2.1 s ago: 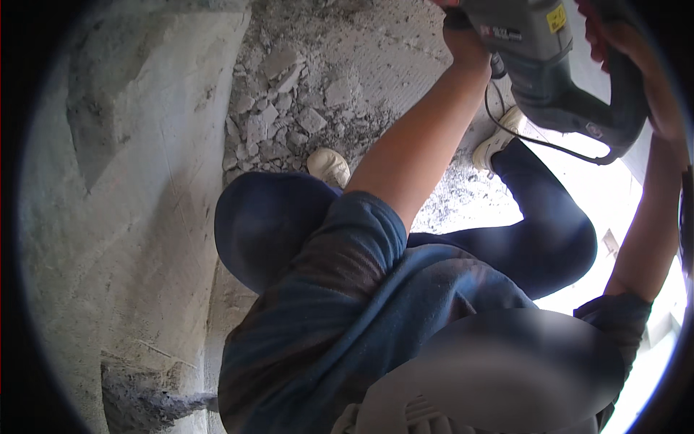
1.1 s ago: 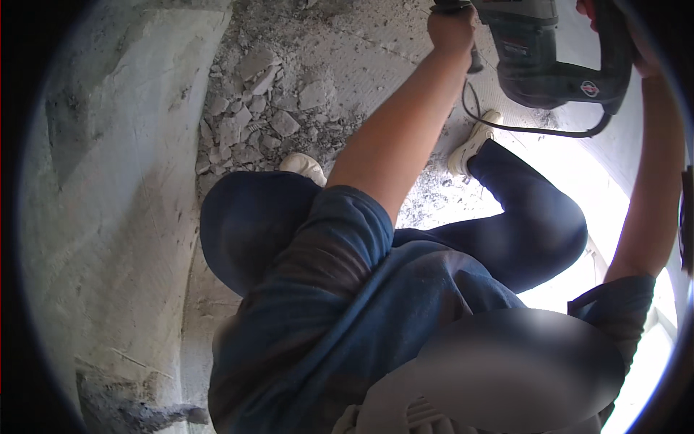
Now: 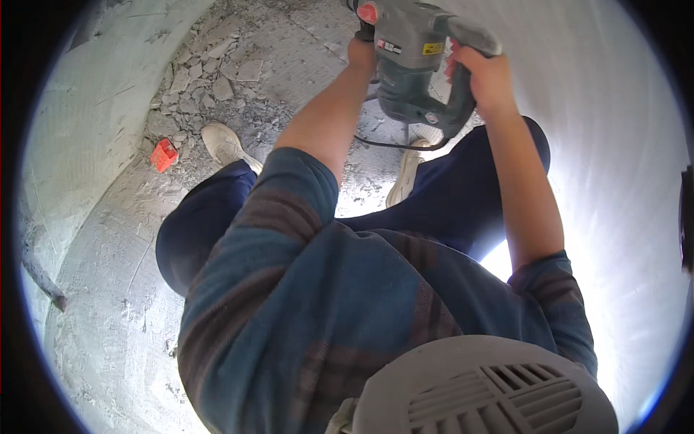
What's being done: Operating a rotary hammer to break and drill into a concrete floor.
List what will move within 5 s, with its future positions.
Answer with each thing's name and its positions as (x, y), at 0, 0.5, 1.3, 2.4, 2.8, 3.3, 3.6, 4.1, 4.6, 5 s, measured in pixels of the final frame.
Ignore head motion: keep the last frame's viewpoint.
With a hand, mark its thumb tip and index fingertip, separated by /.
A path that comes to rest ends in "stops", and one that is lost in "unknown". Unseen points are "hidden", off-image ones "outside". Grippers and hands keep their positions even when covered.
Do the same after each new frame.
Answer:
gray and green rotary hammer: (415, 56) (388, 86) (402, 83) (383, 74) (373, 88) (393, 89) (388, 96) (392, 109) stops
left hand: (371, 33)/(375, 39) (358, 54)/(362, 56) (365, 52)/(369, 51) (349, 48)/(352, 43) (346, 62)/(358, 56) (282, 38)/(277, 30) (270, 31)/(276, 16) (284, 16)/(293, 3) (290, 17)/(298, 2) (260, 19)/(266, 6)
right hand: (457, 60)/(453, 54) (405, 126)/(408, 112) (430, 122)/(429, 117) (404, 109)/(402, 98) (390, 148)/(395, 129) (422, 146)/(426, 125) (416, 158)/(423, 139) (425, 172)/(437, 154) (418, 174)/(429, 154) (420, 174)/(430, 155)

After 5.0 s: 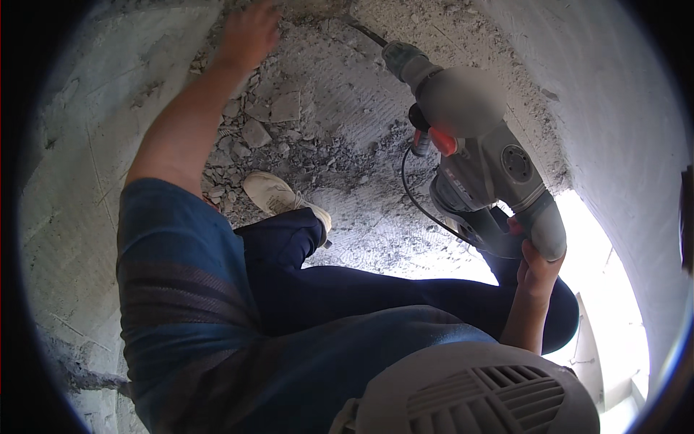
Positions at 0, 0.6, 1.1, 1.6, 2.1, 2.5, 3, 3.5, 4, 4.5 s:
gray and green rotary hammer: (485, 157) (496, 125) (534, 132) (548, 47) (555, 50) (549, 73) (530, 59) (490, 113) (462, 132) (526, 135)
left hand: (278, 38)/(282, 19) (455, 85)/(453, 69) (452, 74)/(462, 62) (476, 28)/(472, 31) (456, 14)/(459, 19) (443, 22)/(444, 20) (435, 28)/(437, 26) (413, 64)/(426, 58) (413, 92)/(396, 88) (452, 83)/(446, 89)
right hand: (527, 244)/(530, 212) (542, 222)/(550, 186) (592, 241)/(595, 196) (634, 54)/(599, 16) unknown

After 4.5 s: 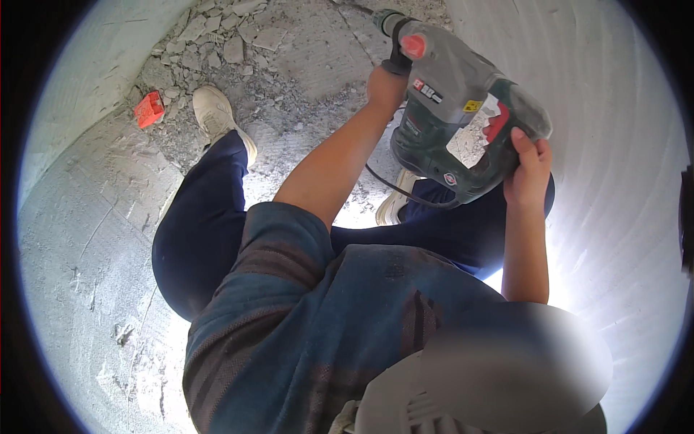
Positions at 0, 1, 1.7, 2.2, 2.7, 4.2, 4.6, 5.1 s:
gray and green rotary hammer: (455, 106) (468, 101) (478, 64) (475, 39) (465, 53) (460, 103) (487, 68) (488, 52)
left hand: (408, 63)/(401, 71) (428, 66)/(431, 64) (431, 32)/(445, 40) (426, 16)/(439, 25) (425, 16)/(437, 24) (425, 46)/(439, 50) (445, 29)/(461, 35) (447, 20)/(464, 26)
right hand: (513, 131)/(507, 113) (521, 140)/(509, 113) (525, 31)/(514, 31) outside outside (507, 115)/(500, 96) (528, 7)/(519, 10) outside

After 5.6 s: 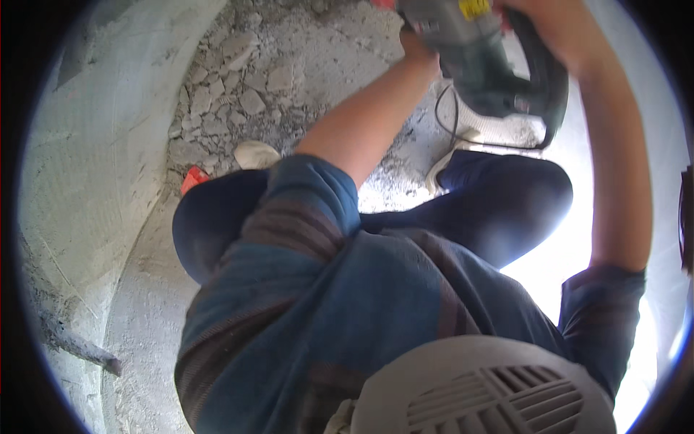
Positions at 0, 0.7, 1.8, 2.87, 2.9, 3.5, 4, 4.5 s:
gray and green rotary hammer: (483, 43) (456, 88) (443, 85) (449, 57) (448, 57) (407, 108) (393, 88) (444, 96)
left hand: (428, 9)/(444, 8) (411, 33)/(426, 30) (394, 38)/(408, 34) (396, 8)/(421, 4) (395, 8)/(419, 3) (377, 75)/(373, 72) (363, 43)/(354, 42) (400, 55)/(400, 50)
right hand: outside/(509, 9) (487, 145)/(489, 123) (477, 112)/(475, 103) (476, 44)/(475, 41) (474, 41)/(474, 40) (436, 154)/(435, 142) (440, 126)/(435, 116) (483, 126)/(477, 114)

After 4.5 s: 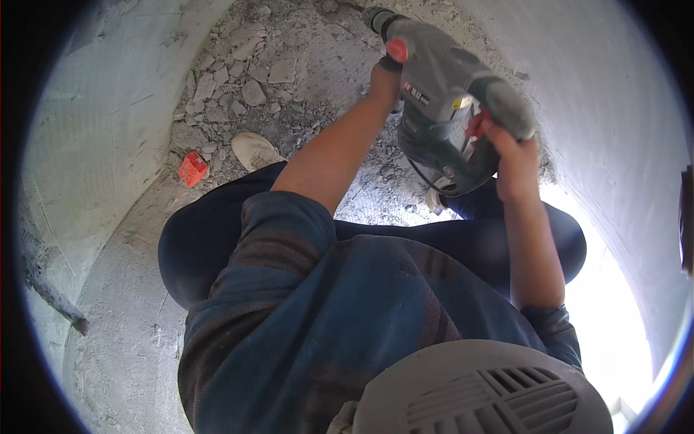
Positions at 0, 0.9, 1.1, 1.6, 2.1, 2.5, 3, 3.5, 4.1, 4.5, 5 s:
gray and green rotary hammer: (447, 98) (434, 96) (414, 98) (410, 108) (415, 110) (453, 127) (423, 141) (415, 150) (400, 140) (419, 150) (438, 156)
left hand: (406, 56)/(408, 53) (394, 64)/(400, 58) (368, 67)/(377, 65) (379, 73)/(388, 67) (365, 79)/(378, 78) (398, 103)/(395, 103) (388, 112)/(392, 118) (376, 120)/(362, 126) (373, 110)/(366, 113) (387, 125)/(377, 125) (394, 127)/(383, 126)
right hand: (482, 125)/(478, 113) (465, 146)/(460, 127) (449, 152)/(445, 132) (454, 176)/(455, 154) (472, 170)/(465, 150) (538, 154)/(517, 136) (491, 177)/(478, 149) (490, 182)/(476, 168) (466, 154)/(457, 148) (473, 181)/(466, 173) (496, 174)/(480, 168)

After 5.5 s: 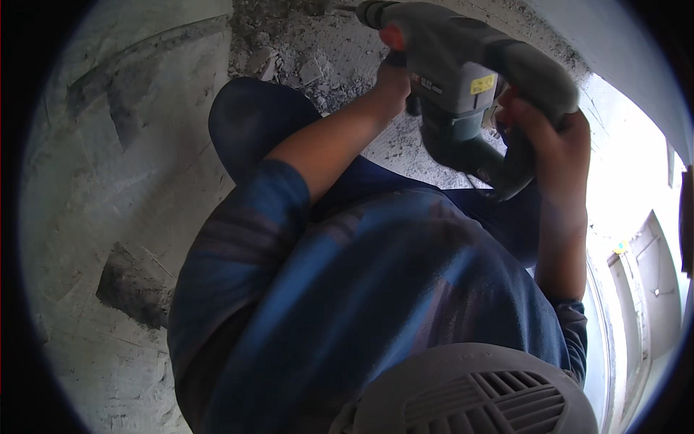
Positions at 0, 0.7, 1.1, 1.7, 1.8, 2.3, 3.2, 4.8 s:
gray and green rotary hammer: (464, 81) (409, 46) (402, 42) (402, 46) (398, 49) (412, 38) (422, 54) (471, 44)
left hand: (413, 47)/(423, 52) (405, 20)/(422, 15) (399, 19)/(416, 12) (394, 20)/(411, 13) (393, 20)/(411, 13) (386, 20)/(404, 13) (400, 30)/(411, 23) (410, 8)/outside
right hand: (515, 99)/(512, 83) (386, 71)/(397, 38) (372, 74)/(381, 38) (362, 64)/(378, 37) (366, 65)/(380, 39) (399, 37)/(417, 24) (443, 83)/(446, 54) (512, 95)/(505, 79)

